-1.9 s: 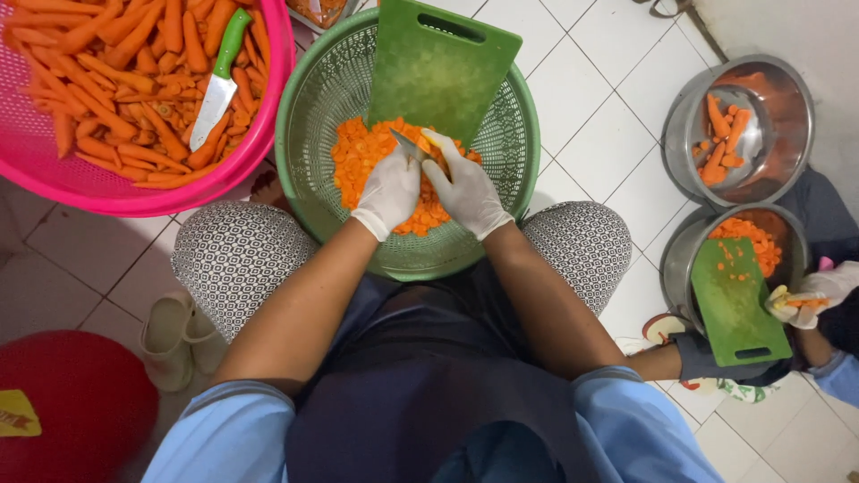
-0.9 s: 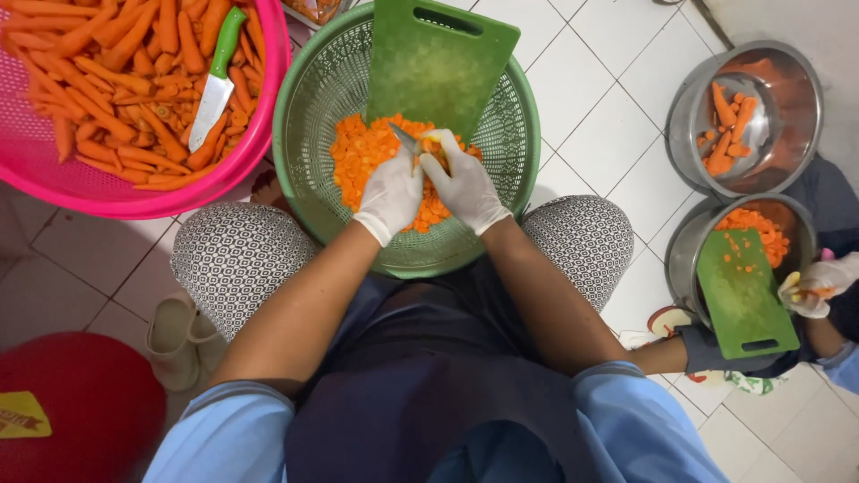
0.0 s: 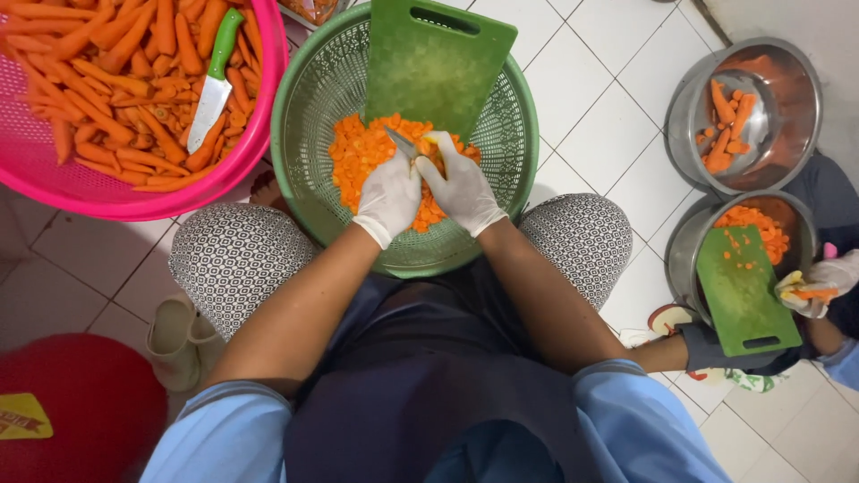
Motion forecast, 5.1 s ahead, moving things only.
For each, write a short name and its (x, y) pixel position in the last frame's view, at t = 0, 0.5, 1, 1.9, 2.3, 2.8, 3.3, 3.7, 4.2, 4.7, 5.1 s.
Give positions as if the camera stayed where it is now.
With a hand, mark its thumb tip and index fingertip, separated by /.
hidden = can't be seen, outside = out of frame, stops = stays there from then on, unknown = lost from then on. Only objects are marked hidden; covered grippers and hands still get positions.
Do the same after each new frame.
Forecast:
small knife with pink handle: (411, 150) (425, 132) (407, 146) (407, 149) (420, 141) (408, 147) (404, 151) (419, 135) (421, 133) (409, 135) (406, 148)
right hand: (415, 163)/(424, 144) (430, 147)/(432, 144) (418, 165)/(418, 128) (414, 163)/(418, 137) (417, 153)/(427, 151) (415, 162)/(423, 143) (412, 166)/(413, 125) (419, 149)/(426, 153) (427, 148)/(429, 149) (418, 152)/(422, 145) (412, 159)/(410, 130)

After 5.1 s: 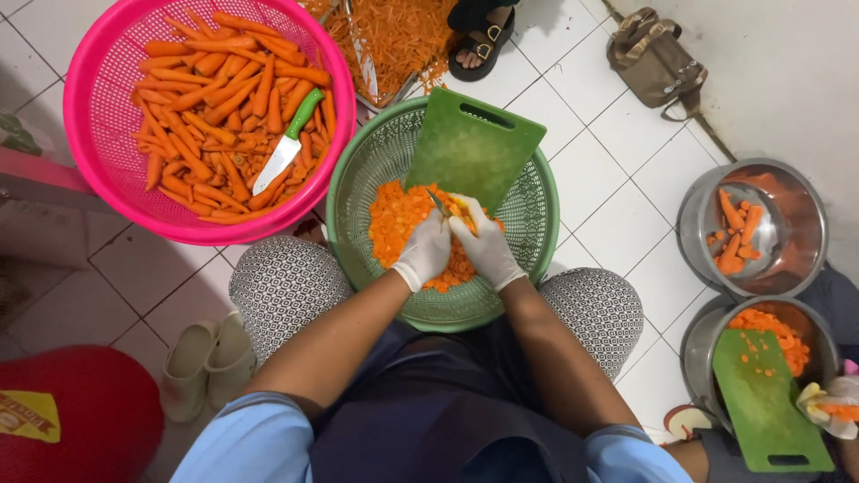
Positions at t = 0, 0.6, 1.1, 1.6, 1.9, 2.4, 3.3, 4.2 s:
right hand: (449, 220)/(449, 196) (451, 218)/(458, 218) (454, 227)/(459, 190) (456, 219)/(463, 213) (454, 221)/(459, 206) (460, 213)/(464, 213) (452, 222)/(456, 220) (452, 224)/(455, 186)

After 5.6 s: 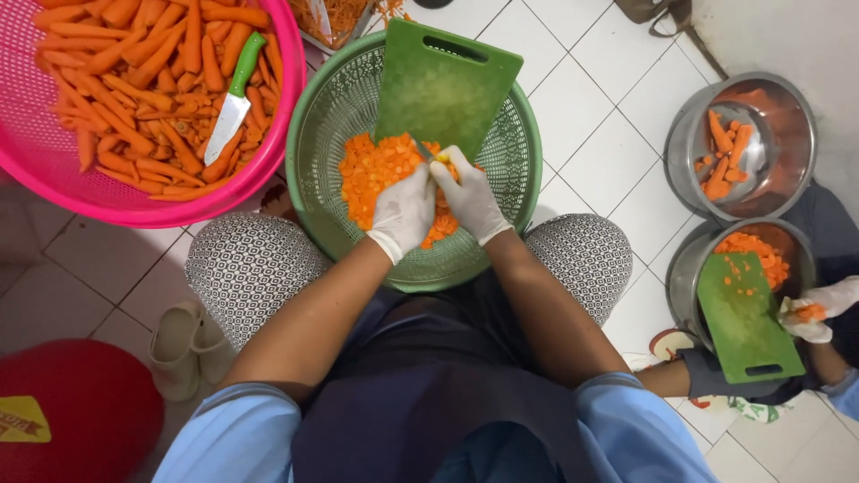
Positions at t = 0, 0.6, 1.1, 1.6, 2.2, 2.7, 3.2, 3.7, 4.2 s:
right hand: (433, 169)/(435, 167) (429, 174)/(434, 160) (427, 177)/(430, 150) (426, 177)/(429, 150) (427, 174)/(434, 162) (438, 165)/(443, 164) (427, 171)/(433, 166) (426, 174)/(431, 155) (429, 175)/(430, 154)

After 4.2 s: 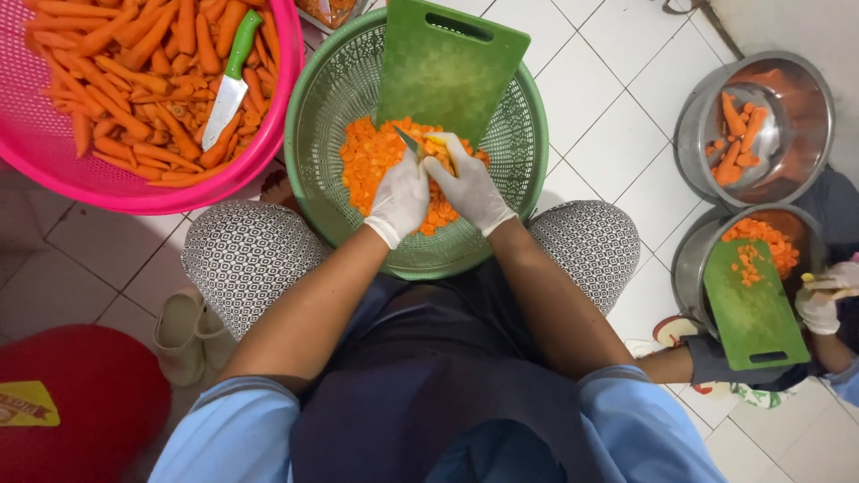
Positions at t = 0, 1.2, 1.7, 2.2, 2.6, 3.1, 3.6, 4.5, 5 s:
left hand: (422, 165)/(425, 155) (433, 173)/(432, 169) (426, 171)/(429, 165) (429, 173)/(425, 169) (433, 178)/(435, 179) (429, 168)/(427, 190) stops

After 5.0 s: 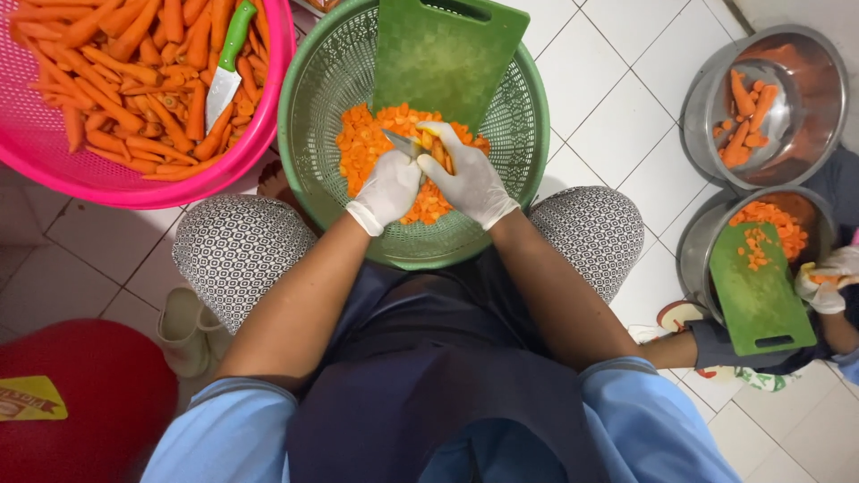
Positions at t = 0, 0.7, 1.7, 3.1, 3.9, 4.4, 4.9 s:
small knife with pink handle: (411, 149) (414, 138) (412, 158) (435, 155) (470, 133) (461, 128) (464, 115)
whole peeled carrot: hidden hidden (90, 136) (307, 104) (418, 139) (420, 138) (411, 129)
left hand: (424, 163)/(423, 185) (440, 168)/(434, 172) (118, 148)/(94, 144) (304, 112)/(301, 97) (407, 158)/(422, 142) (422, 148)/(427, 140) (405, 133)/(416, 129)
right hand: (418, 164)/(420, 132) (417, 153)/(426, 150) (429, 167)/(420, 146) (427, 135)/(407, 122) (470, 146)/(458, 133) (474, 147)/(465, 119) (467, 130)/(460, 111)

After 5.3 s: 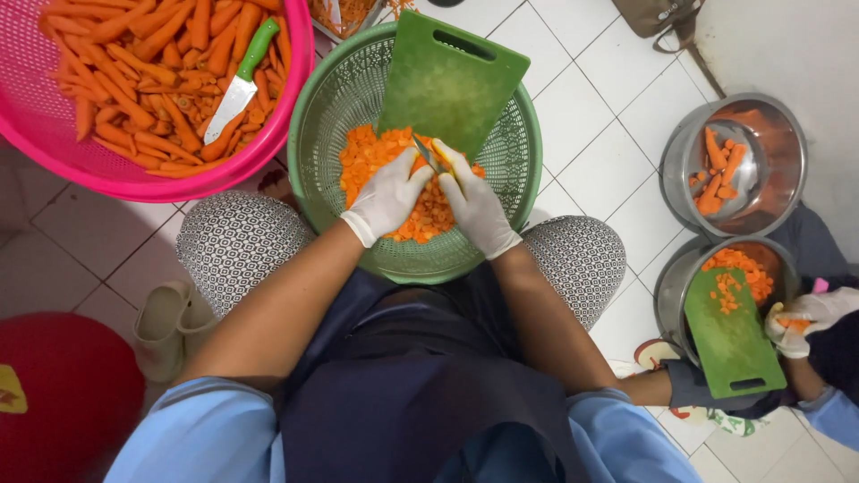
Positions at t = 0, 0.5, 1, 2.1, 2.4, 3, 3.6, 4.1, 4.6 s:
whole peeled carrot: (421, 153) (422, 168) (428, 186) (442, 180) (431, 166) stops
left hand: (434, 170)/(428, 164) (433, 180)/(425, 178) (439, 196)/(429, 191) (450, 194)/(445, 186) (439, 176)/(437, 170) (437, 173)/(433, 177) (434, 177)/(429, 182) stops
right hand: (445, 176)/(433, 139) (441, 182)/(434, 155) (441, 181)/(434, 178) (453, 172)/(446, 171) (450, 182)/(440, 152) (446, 176)/(435, 148) (440, 182)/(432, 153) stops

